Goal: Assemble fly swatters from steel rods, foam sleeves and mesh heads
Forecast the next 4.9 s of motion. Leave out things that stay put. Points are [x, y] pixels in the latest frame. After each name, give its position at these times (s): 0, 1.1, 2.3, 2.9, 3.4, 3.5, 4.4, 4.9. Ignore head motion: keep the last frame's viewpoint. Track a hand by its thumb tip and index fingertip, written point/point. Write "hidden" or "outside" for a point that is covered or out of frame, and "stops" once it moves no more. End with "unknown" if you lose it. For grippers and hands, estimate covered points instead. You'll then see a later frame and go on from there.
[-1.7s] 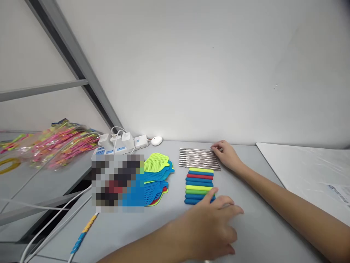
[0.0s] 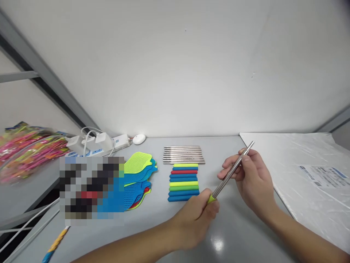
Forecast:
telescopic steel rod: [233, 170] [227, 158] [209, 177] [203, 186] [205, 192] [207, 191] [197, 162] [190, 174]
lime foam sleeve: [211, 199] [212, 178] [176, 184] [180, 187] [187, 193] [192, 193] [192, 198] [210, 188]
left hand: [218, 199]/[212, 213] [207, 199]/[210, 182] [142, 164]/[170, 154] [148, 172]/[180, 164] [169, 180]/[194, 177] [186, 183]/[197, 181] [193, 179]/[197, 184] [197, 182]/[204, 182]
right hand: [244, 154]/[240, 155] [229, 149]/[225, 157] [212, 180]/[209, 177] [211, 187]/[207, 187] [208, 194]/[205, 195] [210, 193]/[206, 193] [210, 189]/[203, 180] [207, 190]/[203, 192]

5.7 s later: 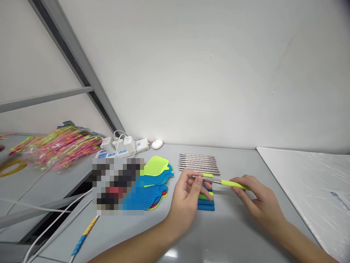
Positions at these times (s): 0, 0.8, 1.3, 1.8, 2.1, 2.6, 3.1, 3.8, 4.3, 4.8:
telescopic steel rod: [211, 180] [217, 184] [214, 188] [214, 189] [214, 188] [225, 180] [228, 176] [225, 176] [224, 176] [228, 176]
lime foam sleeve: [236, 185] [234, 191] [232, 194] [231, 194] [231, 194] [240, 189] [244, 186] [242, 185] [241, 184] [245, 178]
lime mesh swatter head: [156, 165] [156, 165] [163, 161] [162, 157] [162, 149] [182, 152] [191, 161] [191, 160] [190, 159] [193, 162]
left hand: [202, 177]/[203, 179] [166, 168]/[159, 157] [170, 167]/[163, 153] [169, 163]/[159, 147] [163, 149]/[159, 139] [174, 149]/[174, 153] [181, 156]/[181, 160] [178, 156]/[178, 157] [178, 155]/[178, 156] [182, 159]/[182, 159]
right hand: [235, 189]/[231, 185] [229, 194]/[226, 194] [227, 196]/[224, 194] [227, 197]/[223, 195] [227, 197]/[223, 195] [235, 189]/[229, 188] [238, 186]/[231, 184] [238, 185]/[231, 179] [239, 185]/[232, 178] [246, 178]/[238, 173]

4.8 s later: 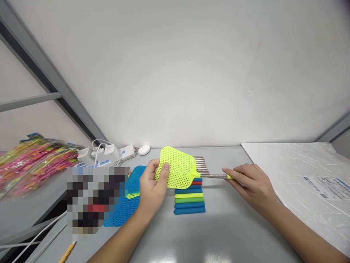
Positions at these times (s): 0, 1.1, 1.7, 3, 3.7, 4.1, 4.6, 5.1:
telescopic steel rod: [215, 176] [215, 178] [213, 188] [211, 184] [208, 199] [202, 194] [183, 177] [190, 189]
lime foam sleeve: [231, 177] [228, 181] [232, 194] [226, 187] [230, 223] [229, 211] [227, 200] [261, 202]
lime mesh swatter head: [177, 168] [180, 170] [182, 177] [173, 183] [176, 175] [166, 168] [116, 150] [130, 180]
left hand: [168, 165]/[168, 165] [181, 174]/[186, 172] [186, 182]/[190, 182] [204, 193]/[207, 201] [204, 194]/[215, 197] [195, 185]/[203, 188] [150, 158]/[158, 161] [199, 189]/[205, 192]
right hand: [232, 176]/[224, 172] [227, 183]/[220, 176] [220, 191]/[221, 202] [221, 185]/[216, 183] [213, 202]/[211, 221] [207, 198]/[213, 216] [213, 195]/[219, 203] [216, 198]/[212, 193]

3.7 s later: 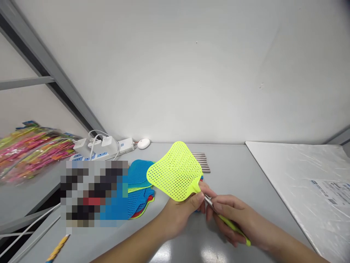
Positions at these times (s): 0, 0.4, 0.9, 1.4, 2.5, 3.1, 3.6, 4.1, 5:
telescopic steel rod: [209, 200] [203, 193] [183, 175] [190, 187] [183, 181] [165, 211] [166, 178] [152, 199] [150, 184]
lime foam sleeve: [233, 227] [231, 214] [229, 201] [267, 207] [279, 185] [268, 193] [282, 172] [267, 190] hidden
lime mesh swatter head: [176, 172] [165, 164] [110, 142] [126, 174] [46, 182] [14, 233] hidden hidden hidden
left hand: [206, 195]/[218, 199] [196, 184]/[204, 188] [147, 153]/[157, 156] [201, 188]/[206, 192] [170, 174]/[174, 195] [201, 195]/[194, 220] [163, 166]/[159, 190] [186, 181]/[181, 206] [178, 171]/[174, 192]
right hand: [214, 203]/[211, 223] [208, 198]/[214, 218] [214, 195]/[220, 204] [217, 198]/[214, 192] [231, 184]/[228, 180] [214, 202]/[214, 195] [239, 170]/[246, 177] [219, 187]/[227, 196] [230, 178]/[239, 184]

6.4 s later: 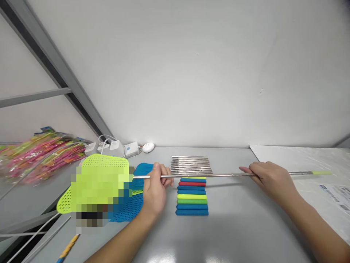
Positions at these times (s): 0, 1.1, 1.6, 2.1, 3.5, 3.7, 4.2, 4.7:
telescopic steel rod: [219, 175] [238, 176] [234, 191] [221, 181] [204, 181] [195, 177] [198, 192] [192, 178]
lime foam sleeve: [322, 173] [340, 181] [328, 203] [312, 198] [276, 198] [267, 196] [246, 191] [230, 188]
lime mesh swatter head: [98, 184] [129, 173] [149, 183] [124, 165] [121, 163] [113, 160] [143, 176] [129, 167]
left hand: [158, 164]/[164, 186] [148, 166]/[163, 170] [171, 177]/[188, 184] [142, 161]/[160, 161] [140, 159]/[156, 151] [131, 156]/[147, 148] [159, 172]/[179, 164] [150, 164]/[164, 155]
right hand: [243, 170]/[258, 181] [244, 175]/[262, 183] [225, 188]/[239, 196] [230, 185]/[239, 191] [226, 191]/[231, 193] [229, 190]/[233, 193] [220, 200]/[232, 205] [226, 192]/[231, 195]

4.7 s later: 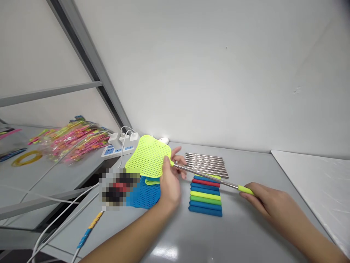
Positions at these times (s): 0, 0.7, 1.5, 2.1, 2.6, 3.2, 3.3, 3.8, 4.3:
telescopic steel rod: [208, 175] [208, 196] [219, 191] [251, 165] [248, 166] [270, 163] [270, 165] [261, 179] [259, 180]
lime foam sleeve: [248, 191] [227, 209] [239, 202] [266, 201] [260, 195] [268, 191] [271, 194] [272, 215] [278, 221]
lime mesh swatter head: [149, 157] [170, 170] [179, 170] [240, 137] [242, 145] [271, 139] [271, 140] [253, 158] [248, 159]
left hand: [169, 156]/[182, 150] [186, 170]/[204, 179] [205, 178]/[218, 181] [215, 194]/[222, 205] [218, 200]/[224, 211] [221, 206]/[224, 219] [221, 206]/[224, 219] [222, 206]/[225, 218] [223, 207]/[222, 218]
right hand: [243, 195]/[248, 199] [229, 209]/[237, 222] [235, 203]/[231, 202] [251, 180]/[256, 198] [251, 178]/[245, 174] [262, 173]/[260, 173] [263, 176]/[263, 167] [262, 189]/[259, 172] [262, 189]/[258, 174]

